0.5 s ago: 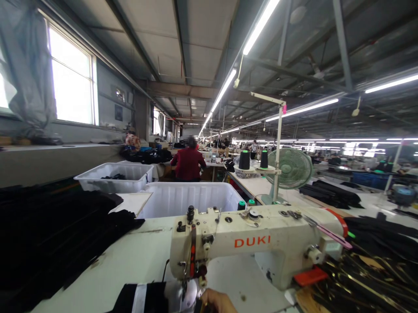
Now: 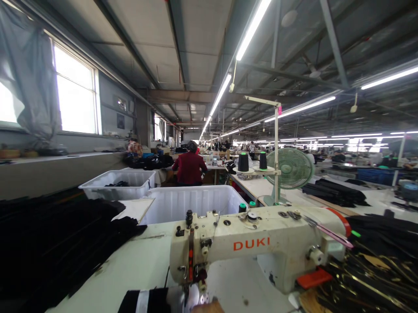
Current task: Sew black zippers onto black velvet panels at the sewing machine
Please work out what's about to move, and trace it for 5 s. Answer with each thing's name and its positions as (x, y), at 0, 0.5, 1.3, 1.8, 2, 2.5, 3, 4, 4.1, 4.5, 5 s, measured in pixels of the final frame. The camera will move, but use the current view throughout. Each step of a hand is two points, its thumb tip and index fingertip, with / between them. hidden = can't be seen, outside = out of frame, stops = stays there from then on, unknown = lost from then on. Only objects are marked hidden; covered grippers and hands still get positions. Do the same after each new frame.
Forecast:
black velvet panel with white label: (147, 302) outside outside outside outside outside outside outside outside outside outside

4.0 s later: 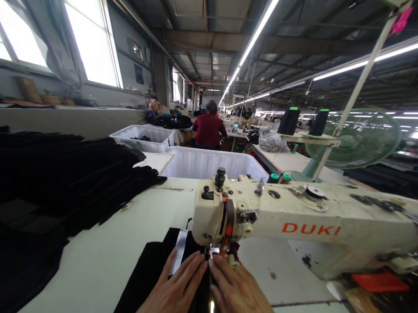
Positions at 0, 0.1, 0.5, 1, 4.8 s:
black velvet panel with white label: (167, 272) (166, 273) (163, 277) outside hidden
black zipper with gold teeth: (212, 291) (212, 292) (210, 296) outside (211, 288)
left hand: (182, 287)/(209, 265) (183, 289)/(209, 265) (189, 308)/(210, 266) outside unknown
right hand: (211, 282)/(209, 262) (211, 283)/(209, 262) (217, 280)/(207, 262) outside (212, 286)/(202, 268)

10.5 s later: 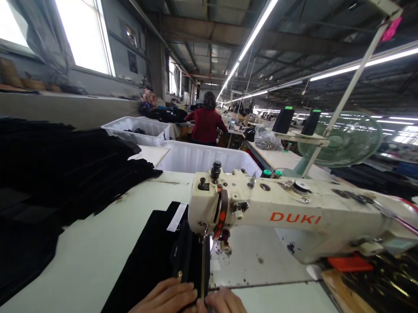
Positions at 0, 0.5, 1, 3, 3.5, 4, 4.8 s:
black velvet panel with white label: (156, 256) (160, 236) (164, 226) hidden (249, 267) (250, 286) (248, 273)
black zipper with gold teeth: (203, 279) (203, 260) (202, 257) hidden (203, 265) (202, 286) (203, 278)
plain black velvet panel: hidden hidden hidden (48, 189) (88, 198) (153, 279) (157, 271)

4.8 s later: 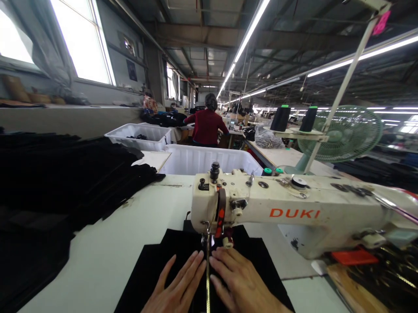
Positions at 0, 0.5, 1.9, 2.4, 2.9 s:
black velvet panel with white label: (251, 270) (251, 265) (249, 255) (263, 303) (265, 306)
black zipper with gold teeth: (208, 276) (208, 272) (208, 270) (211, 304) (215, 296)
plain black velvet panel: (163, 271) (165, 266) (164, 261) outside outside
left hand: (199, 297)/(208, 264) (196, 288)/(207, 261) (197, 289)/(209, 251) outside outside
right hand: (214, 277)/(208, 260) (213, 274)/(207, 260) (214, 260)/(207, 249) outside/(210, 307) outside

